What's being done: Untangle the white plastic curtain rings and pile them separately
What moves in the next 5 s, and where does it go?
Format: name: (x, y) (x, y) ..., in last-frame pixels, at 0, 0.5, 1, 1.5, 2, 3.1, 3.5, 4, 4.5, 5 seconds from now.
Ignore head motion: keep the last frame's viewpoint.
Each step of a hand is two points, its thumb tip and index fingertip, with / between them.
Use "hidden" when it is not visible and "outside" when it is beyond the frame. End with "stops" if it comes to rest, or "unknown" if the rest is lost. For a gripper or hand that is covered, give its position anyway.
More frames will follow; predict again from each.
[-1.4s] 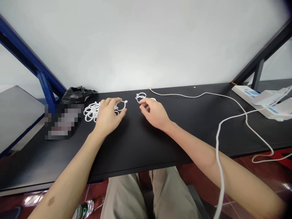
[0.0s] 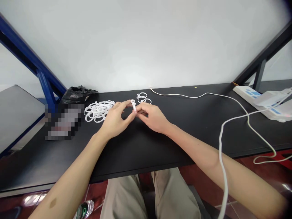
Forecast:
white plastic curtain ring: (134, 107) (133, 111) (132, 113) (132, 112) (132, 112) hidden hidden hidden hidden hidden
white plastic curtain ring: hidden hidden hidden hidden hidden (144, 109) (135, 109) (130, 117) (132, 115) (134, 113)
left hand: (135, 112)/(133, 103) (134, 115)/(133, 106) (134, 117)/(134, 109) (135, 116)/(134, 108) (135, 116)/(134, 108) (121, 107)/(121, 101) (131, 109)/(133, 113) (129, 110)/(131, 111) (131, 111)/(134, 109) (139, 118)/(137, 108)
right hand: (137, 114)/(134, 116) (139, 111)/(134, 104) (139, 112)/(134, 110) (140, 110)/(134, 111) (139, 109)/(135, 110) (144, 112)/(144, 114) (136, 115)/(135, 116) (137, 115)/(132, 114) (138, 112)/(134, 113) (140, 109)/(136, 111)

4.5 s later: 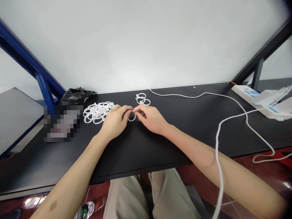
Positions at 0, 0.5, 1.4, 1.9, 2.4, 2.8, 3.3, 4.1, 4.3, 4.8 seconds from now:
white plastic curtain ring: (146, 102) (146, 102) (143, 105) (140, 108) (138, 110) (141, 112) (138, 111) (130, 118) (132, 116) (122, 110)
white plastic curtain ring: (141, 101) (141, 101) (141, 105) (138, 108) (137, 111) stops
left hand: (130, 111)/(133, 110) (138, 118)/(136, 108) (107, 107)/(100, 100) (123, 110)/(124, 106) (133, 116)/(136, 112) (132, 117)/(134, 113) (134, 112)/(135, 110) (129, 111)/(130, 112) (131, 112)/(133, 110) (126, 112)/(126, 104)
right hand: (137, 112)/(133, 113) (139, 110)/(135, 112) (146, 109)/(147, 110) (142, 112)/(143, 113) (141, 114)/(138, 109) (141, 108)/(138, 109) (140, 105)/(142, 107) (136, 115)/(131, 114) (137, 112)/(133, 113) (138, 114)/(137, 108)

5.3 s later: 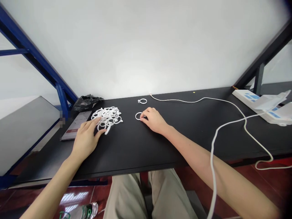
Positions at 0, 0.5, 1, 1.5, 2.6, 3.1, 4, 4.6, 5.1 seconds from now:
white plastic curtain ring: (139, 116) (136, 115) (135, 119) (135, 119) (123, 120) hidden hidden hidden hidden
white plastic curtain ring: (143, 101) (143, 101) (143, 101) (143, 101) (143, 101) (142, 101) (141, 110) (141, 115) (141, 116)
left hand: (104, 128)/(103, 118) (120, 122)/(121, 117) (138, 123)/(137, 116) (139, 122)/(138, 116) (125, 122)/(124, 114) (116, 121)/(109, 111) (145, 114)/(142, 106) (142, 118)/(143, 113) (142, 120)/(144, 115)
right hand: (141, 118)/(141, 120) (138, 119)/(138, 119) (141, 119)/(136, 118) (142, 117)/(135, 118) (141, 115)/(139, 113) (143, 109)/(143, 102) (143, 109)/(144, 112) (140, 108)/(141, 112) (138, 110)/(143, 114)

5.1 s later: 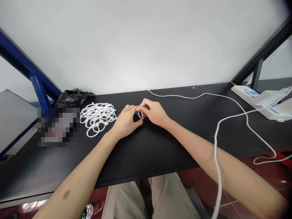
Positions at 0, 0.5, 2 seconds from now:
white plastic curtain ring: (140, 114) (132, 106) (124, 114)
left hand: (141, 118)/(143, 112) (134, 110)/(134, 99) (117, 105)/(105, 101)
right hand: (136, 107)/(142, 111) (141, 104)/(141, 103) (139, 112)/(137, 112)

